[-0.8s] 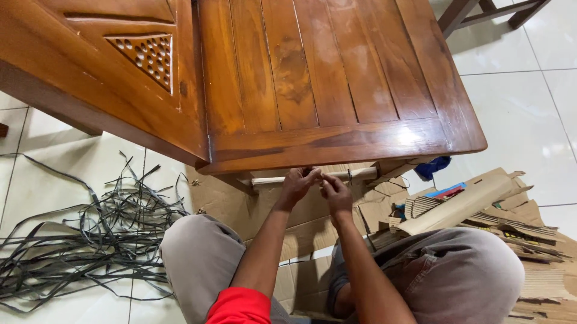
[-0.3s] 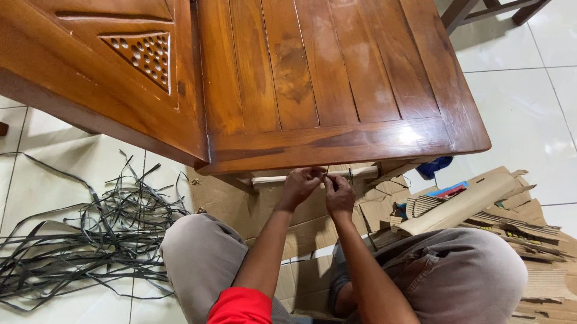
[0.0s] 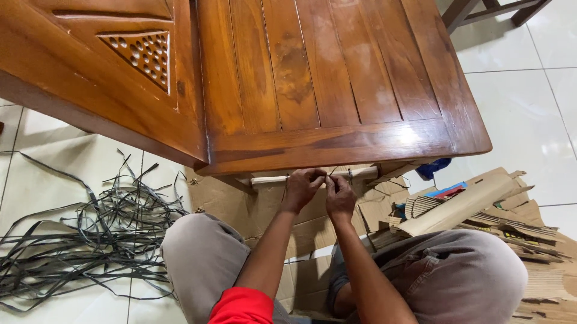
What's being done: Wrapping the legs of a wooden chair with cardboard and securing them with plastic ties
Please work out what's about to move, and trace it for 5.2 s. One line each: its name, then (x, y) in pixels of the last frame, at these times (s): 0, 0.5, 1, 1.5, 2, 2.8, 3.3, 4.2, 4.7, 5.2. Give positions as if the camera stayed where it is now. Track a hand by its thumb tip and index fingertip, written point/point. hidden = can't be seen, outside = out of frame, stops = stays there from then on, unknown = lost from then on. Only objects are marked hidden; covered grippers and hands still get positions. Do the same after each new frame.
right hand: (329, 177)/(328, 180) (330, 176)/(333, 176) (329, 179)/(330, 178) (328, 181)/(328, 179) (328, 181)/(327, 179) (328, 179)/(327, 177) (330, 180)/(330, 177) (323, 194)/(323, 194) (327, 200)/(327, 201) (321, 222)/(327, 221)

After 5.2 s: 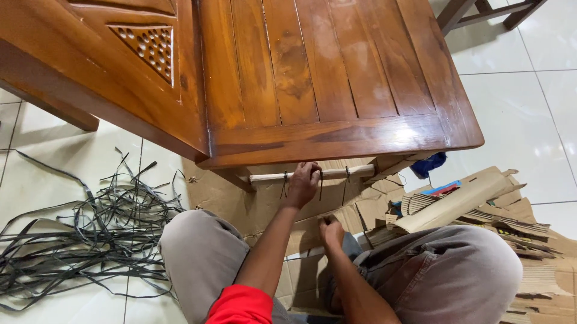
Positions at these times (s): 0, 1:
left hand: (318, 172)/(319, 171) (347, 196)/(345, 188)
right hand: (319, 219)/(325, 218) (336, 217)/(337, 215)

